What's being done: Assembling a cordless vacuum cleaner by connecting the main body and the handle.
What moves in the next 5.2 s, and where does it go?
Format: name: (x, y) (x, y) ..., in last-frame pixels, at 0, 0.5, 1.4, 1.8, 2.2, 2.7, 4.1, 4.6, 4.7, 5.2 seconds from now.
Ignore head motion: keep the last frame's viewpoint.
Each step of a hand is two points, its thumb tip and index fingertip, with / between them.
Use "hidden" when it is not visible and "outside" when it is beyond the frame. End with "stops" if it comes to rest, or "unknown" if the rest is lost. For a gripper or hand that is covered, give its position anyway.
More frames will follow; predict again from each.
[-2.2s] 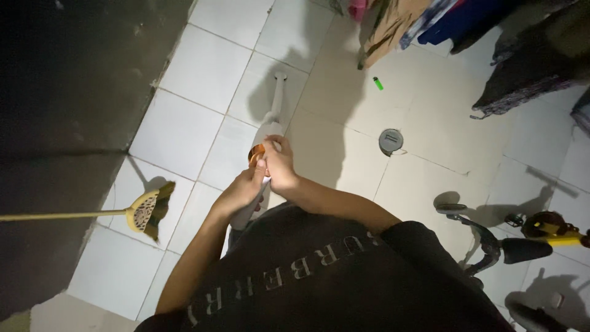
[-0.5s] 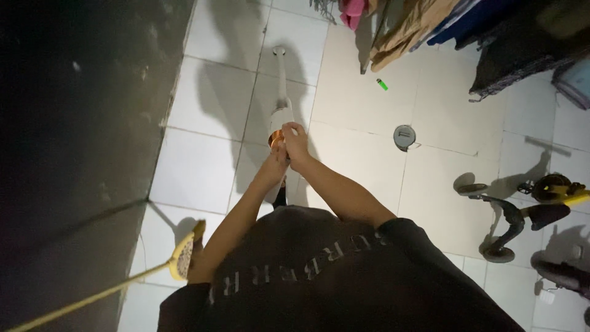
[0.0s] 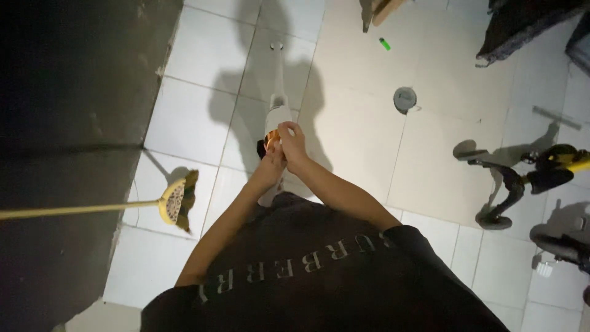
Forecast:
white cordless stick vacuum cleaner: (277, 115) (269, 152) (267, 88) (262, 115) (257, 118) (227, 52) outside outside outside (206, 10)
left hand: (280, 144)/(286, 163) (265, 188)/(274, 196) (270, 111)/(278, 135) (264, 143)/(273, 154) (260, 145)/(271, 160) (228, 75)/(241, 103) outside outside outside (209, 32)/(222, 60)
right hand: (280, 123)/(279, 124) (265, 158)/(265, 158) (269, 94)/(271, 95) (262, 120)/(263, 120) (259, 124)/(260, 124) (228, 57)/(232, 60) outside outside outside (206, 22)/(209, 24)

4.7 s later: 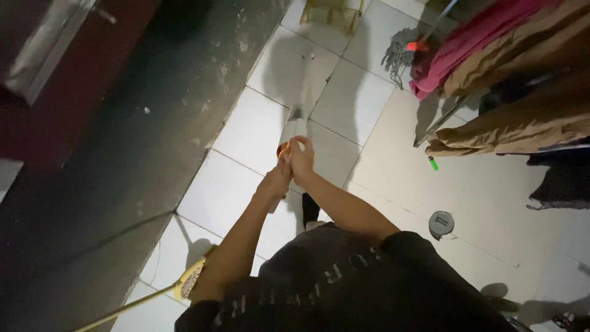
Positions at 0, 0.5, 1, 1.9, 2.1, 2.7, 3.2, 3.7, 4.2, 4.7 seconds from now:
white cordless stick vacuum cleaner: (295, 127) (267, 214) (250, 251) (262, 158) (265, 162) (290, 130) (296, 85) (291, 92) (273, 158) (273, 263)
left hand: (288, 156)/(289, 165) (265, 248)/(270, 252) (251, 296)/(250, 273) (263, 188)/(268, 195) (269, 189)/(277, 202) (296, 158)/(291, 153) (304, 103)/(300, 106) (298, 119)/(289, 131) (277, 191)/(270, 186) (284, 303)/(286, 299)
right hand: (292, 138)/(292, 136) (265, 227)/(266, 220) (254, 250)/(256, 242) (267, 166)/(267, 161) (268, 167)/(270, 160) (295, 136)/(296, 132) (302, 92)/(303, 89) (296, 100)/(296, 99) (274, 167)/(275, 163) (274, 269)/(274, 263)

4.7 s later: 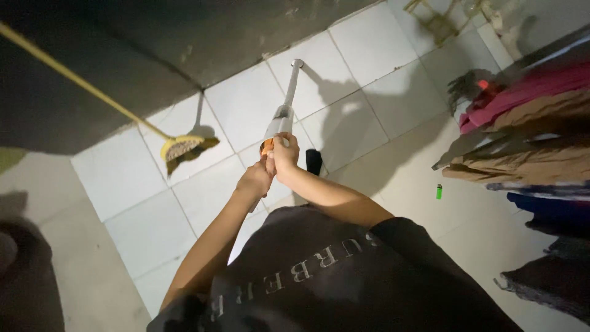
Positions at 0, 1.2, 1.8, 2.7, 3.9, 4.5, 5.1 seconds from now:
white cordless stick vacuum cleaner: (279, 126) (241, 175) (234, 164) (203, 184) (192, 181) (188, 191) (193, 192)
left hand: (271, 155)/(269, 166) (247, 209)/(254, 221) (242, 192)/(249, 202) (212, 214)/(226, 222) (208, 204)/(228, 220) (206, 212)/(225, 226) (209, 216)/(229, 227)
right hand: (276, 135)/(277, 134) (245, 184)/(248, 181) (244, 167)/(246, 164) (209, 189)/(214, 184) (199, 187)/(203, 181) (195, 195)/(199, 190) (202, 196)/(204, 191)

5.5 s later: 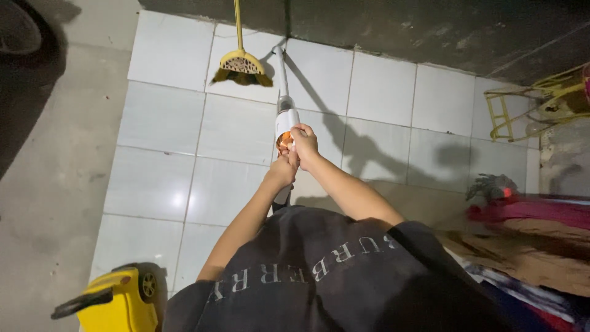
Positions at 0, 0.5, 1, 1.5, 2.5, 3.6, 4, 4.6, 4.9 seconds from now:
white cordless stick vacuum cleaner: (287, 120) (298, 191) (300, 191) (295, 127) (300, 113) (278, 223) (251, 183) (232, 177) (222, 168)
left hand: (294, 146)/(296, 168) (303, 220)/(303, 231) (306, 220)/(304, 227) (303, 153)/(300, 172) (306, 137)/(305, 159) (273, 256)/(273, 267) (241, 214)/(241, 227) (216, 209)/(215, 232) (202, 201)/(203, 218)
right hand: (292, 128)/(294, 126) (302, 198)/(304, 193) (306, 198)/(307, 194) (303, 134)/(304, 133) (308, 120)/(309, 118) (270, 231)/(268, 238) (241, 193)/(241, 198) (218, 192)/(222, 196) (207, 183)/(214, 186)

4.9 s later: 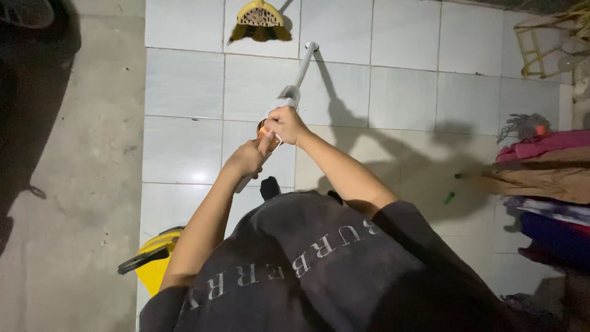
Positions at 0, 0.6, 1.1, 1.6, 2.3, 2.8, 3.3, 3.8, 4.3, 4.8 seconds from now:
white cordless stick vacuum cleaner: (283, 103) (257, 122) (267, 131) (290, 116) (310, 115) (302, 147) (348, 190) (371, 172) (369, 187) (361, 159)
left hand: (273, 133)/(269, 155) (240, 153)/(238, 175) (239, 159)/(233, 183) (273, 143)/(262, 161) (297, 141)/(280, 157) (283, 178)/(263, 194) (330, 223)/(309, 234) (361, 201)/(338, 211) (355, 220)/(334, 229) (345, 186)/(324, 195)
right hand: (267, 122)/(273, 126) (234, 139)/(241, 145) (232, 141)/(239, 149) (267, 129)/(270, 135) (294, 126)/(296, 132) (274, 160)/(279, 166) (317, 199)/(318, 208) (352, 183)/(353, 188) (345, 200)/(347, 205) (337, 169)/(338, 173)

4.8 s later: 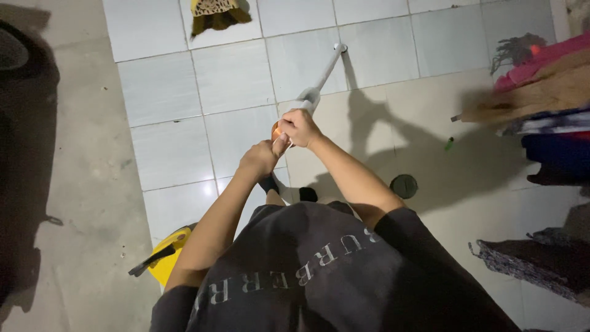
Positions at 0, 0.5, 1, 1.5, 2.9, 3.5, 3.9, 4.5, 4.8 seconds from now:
white cordless stick vacuum cleaner: (301, 106) (273, 106) (267, 105) (252, 146) (270, 140) (226, 191) (199, 185) (165, 192) (144, 202)
left hand: (285, 135)/(276, 153) (256, 138)/(250, 159) (259, 137)/(249, 155) (236, 187)/(230, 202) (270, 171)/(263, 187) (203, 233)/(203, 246) (181, 224)/(181, 230) (145, 233)/(151, 237) (132, 244)/(133, 250)
right hand: (281, 122)/(284, 128) (252, 124)/(261, 130) (253, 125)/(258, 130) (230, 169)/(245, 178) (261, 155)/(269, 158) (198, 212)/(208, 215) (181, 199)/(188, 205) (152, 206)/(162, 211) (135, 218)/(149, 224)

